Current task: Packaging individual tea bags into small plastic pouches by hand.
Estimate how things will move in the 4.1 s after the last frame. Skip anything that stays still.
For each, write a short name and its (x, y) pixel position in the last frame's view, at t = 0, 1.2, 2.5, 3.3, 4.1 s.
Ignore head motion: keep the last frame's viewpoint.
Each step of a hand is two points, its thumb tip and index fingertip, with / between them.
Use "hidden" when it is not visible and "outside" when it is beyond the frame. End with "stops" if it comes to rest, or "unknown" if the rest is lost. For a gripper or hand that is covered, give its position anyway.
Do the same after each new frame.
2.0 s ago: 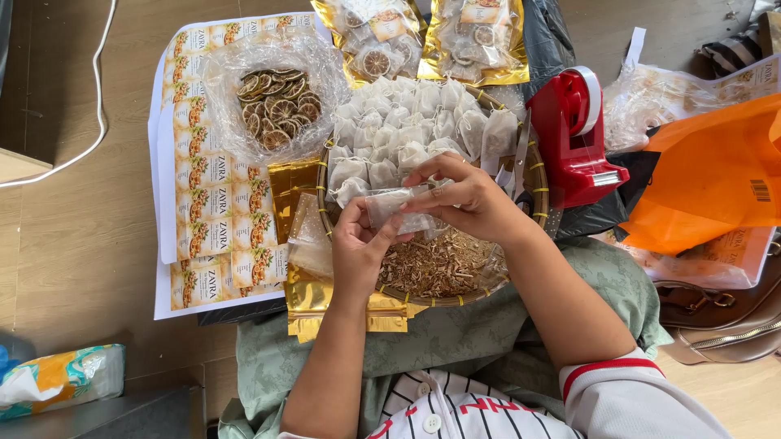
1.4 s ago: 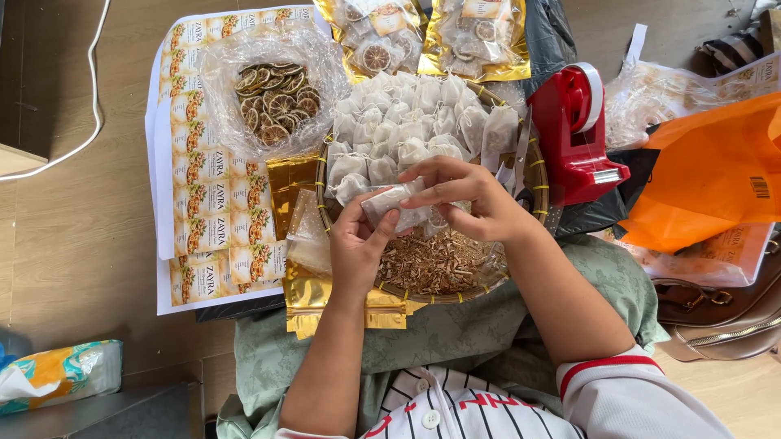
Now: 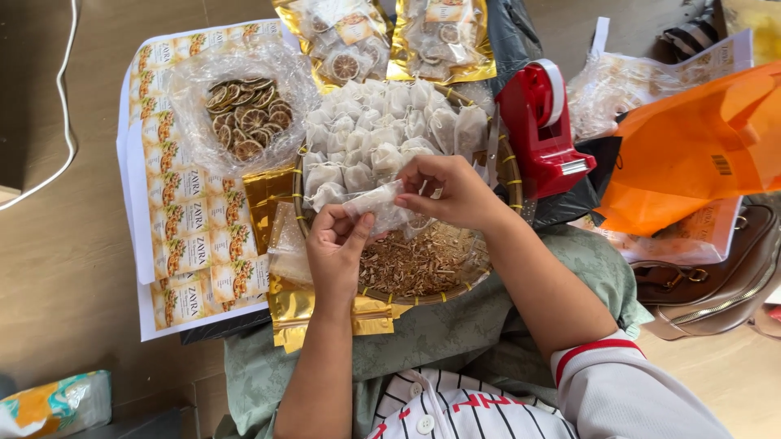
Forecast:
clear pouch packed with tea bag and citrus slice: (377, 209) (377, 209) (379, 209) (394, 211) (386, 210)
piece of clear tape: hidden (569, 157) (586, 168) (472, 207) (389, 205)
left hand: (368, 213)/(359, 217) (366, 215)/(356, 217) (369, 214)/(360, 215) (383, 219)/(372, 218) (384, 221)/(376, 215)
right hand: (398, 200)/(401, 188) (575, 142)/(567, 147) (580, 169)/(575, 178) (462, 229)/(469, 226) (389, 222)/(400, 218)

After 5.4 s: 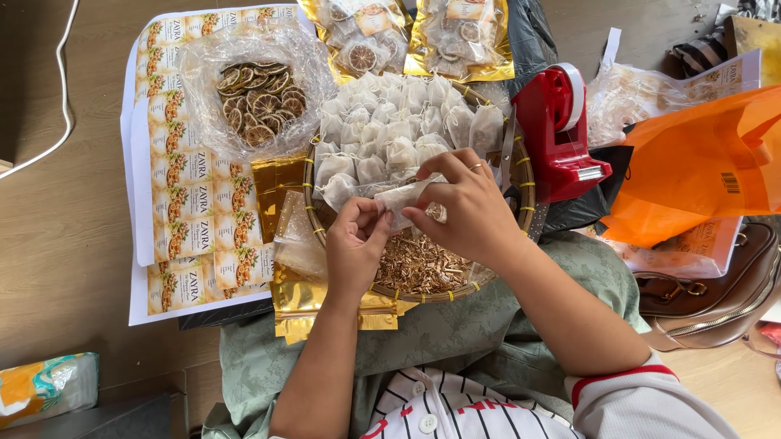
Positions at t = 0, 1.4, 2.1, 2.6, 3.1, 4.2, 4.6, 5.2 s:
clear pouch packed with tea bag and citrus slice: (402, 202) (403, 201) (403, 203) (405, 217) (356, 203) (413, 216) (402, 209) (395, 228)
left hand: (390, 215)/(385, 212) (384, 211)/(378, 211) (386, 211)/(381, 211) (402, 226)/(389, 215) (338, 204)/(320, 174) (396, 231)/(380, 200) (386, 224)/(363, 189) (276, 209)/(265, 195)
right hand: (410, 213)/(424, 214) (421, 213)/(426, 212) (412, 219)/(415, 166) (414, 229)/(411, 205) (447, 193)/(443, 157) (426, 213)/(429, 179) (423, 226)/(430, 163) (414, 235)/(402, 204)

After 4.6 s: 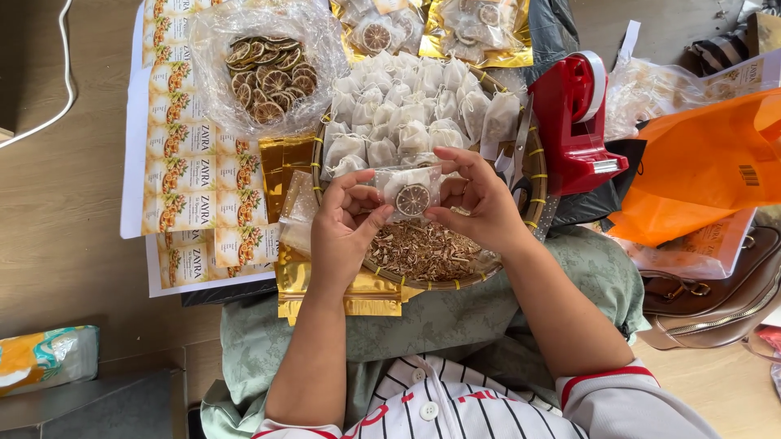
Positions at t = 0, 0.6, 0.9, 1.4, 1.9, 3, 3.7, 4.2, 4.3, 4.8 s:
clear pouch packed with tea bag and citrus slice: (409, 194) (400, 213) (399, 215) (399, 214) (395, 213) hidden hidden hidden hidden hidden
small clear dotted plastic pouch: (299, 212) (299, 212) (302, 216) (308, 212) (290, 209) (361, 203) (389, 206) (397, 200) (399, 199) (405, 198)
left hand: (392, 209)/(370, 172) (280, 188)/(269, 173) (306, 202)/(289, 199) (313, 208)/(302, 210) (280, 189)/(275, 199) (374, 218)/(320, 170) (403, 219)/(385, 186) (427, 242)/(423, 194) (426, 237)/(422, 194) (426, 233)/(404, 208)
right hand: (429, 212)/(439, 148) (419, 221)/(408, 189) (420, 224)/(411, 187) (416, 214)/(404, 199) (343, 259)/(326, 253) (399, 201)/(384, 198) (411, 214)/(408, 161) (416, 213)/(408, 158) (413, 212)/(405, 157) (415, 207)/(412, 158)

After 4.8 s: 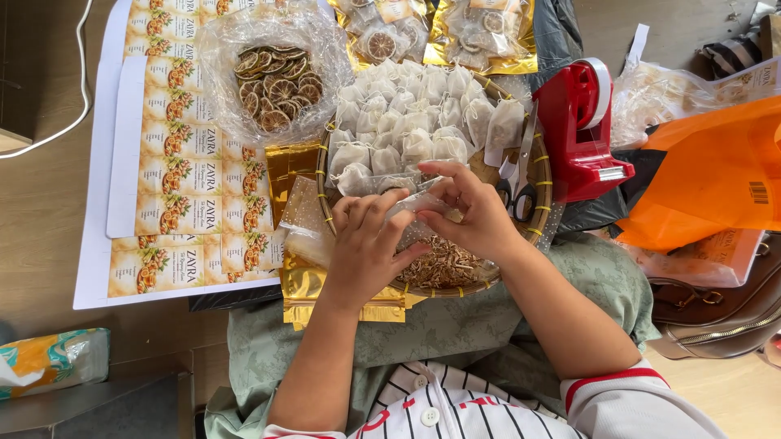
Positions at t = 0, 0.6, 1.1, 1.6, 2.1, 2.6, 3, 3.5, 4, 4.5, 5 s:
small clear dotted plastic pouch: (415, 207) (412, 203) (407, 200) (407, 199) (407, 203) (406, 202) (412, 211) (427, 192) (411, 159) (415, 166) (415, 172)
left hand: (435, 242)/(413, 217) (422, 230)/(403, 211) (424, 226)/(412, 182) (423, 224)/(407, 181) (427, 228)/(400, 190) (418, 221)/(401, 186) (418, 249)/(379, 174) (404, 213)/(427, 197) (434, 176)/(401, 122) (432, 188)/(403, 137) (418, 193)/(405, 154)
right hand: (424, 215)/(422, 167) (401, 230)/(409, 213) (415, 213)/(415, 210) (420, 216)/(419, 217) (422, 206)/(420, 205) (432, 201)/(416, 200) (433, 204)/(423, 212) (464, 208)/(423, 184) (426, 165)/(413, 163) (467, 164)/(424, 174) (470, 150)/(436, 171)

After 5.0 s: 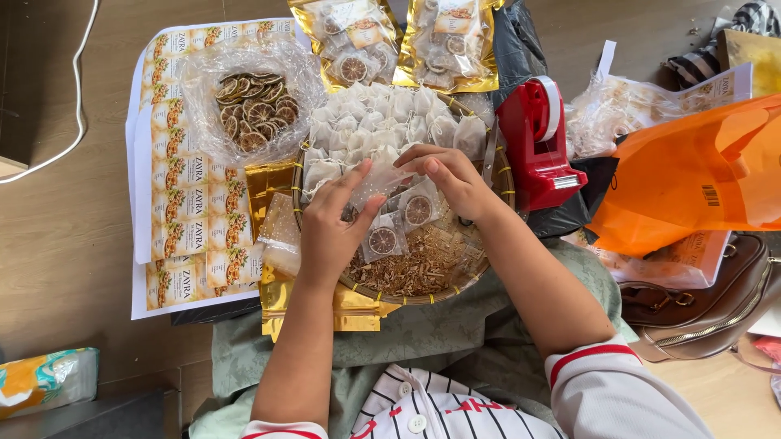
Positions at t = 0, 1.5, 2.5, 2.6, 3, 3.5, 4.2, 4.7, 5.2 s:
small clear dotted plastic pouch: (381, 180) (383, 172) (378, 183) (378, 184) (372, 189) (371, 181) (368, 184) (366, 190) (352, 184)
white tea bag: hidden (413, 145) (383, 177) (382, 179) (374, 191) (371, 192) (369, 195) (369, 199) (355, 194)
left hand: (384, 201)/(369, 164) (385, 200)/(363, 168) (393, 205)/(364, 168) (392, 203)/(363, 167) (395, 211)/(363, 168) (369, 205)/(355, 169) (372, 208)/(359, 176) (374, 208)/(364, 183) (364, 210)/(349, 188)
right hand: (429, 159)/(402, 180) (411, 156)/(428, 110) (410, 170)/(392, 152) (414, 161)/(391, 149) (389, 193)/(385, 174) (378, 190)/(383, 173) (381, 178)/(377, 159) (380, 177)/(374, 159) (372, 177)/(343, 155)

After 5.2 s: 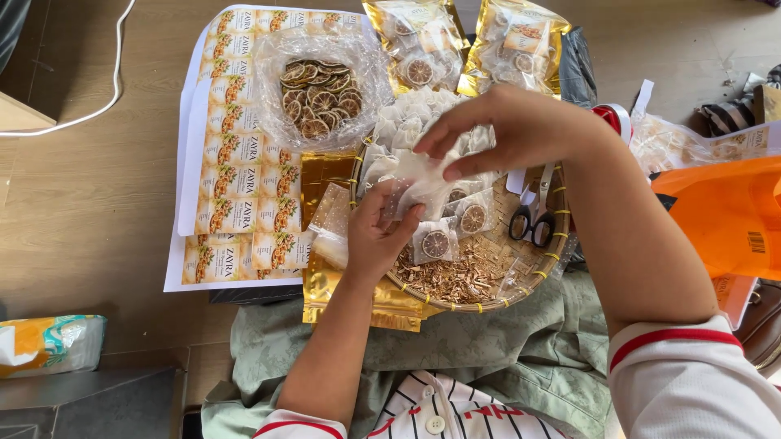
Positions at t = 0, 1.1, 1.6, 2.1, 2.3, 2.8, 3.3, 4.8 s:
small clear dotted plastic pouch: (419, 184) (241, 156) (392, 183) (437, 212) (438, 210) (438, 202) (440, 204) (442, 213)
white tea bag: (422, 195) (253, 165) (394, 198) (436, 222) (437, 220) (434, 210) (435, 210) (439, 217)
dried citrus slice: hidden (286, 85) (413, 140) (450, 201) (449, 206) (447, 207) (441, 215) (437, 227)
left hand: (419, 212)/(409, 188) (253, 179)/(231, 165) (393, 206)/(386, 186) (448, 224)/(435, 188) (443, 226)/(435, 189) (445, 236)/(428, 185) (446, 237)/(428, 187) (442, 229)/(427, 186)
right hand: (450, 180)/(423, 154) (298, 105)/(285, 75) (422, 138)/(417, 118) (463, 185)/(459, 181) (472, 179)/(460, 187) (468, 210)/(457, 187) (466, 215)/(453, 202) (467, 211)/(464, 208)

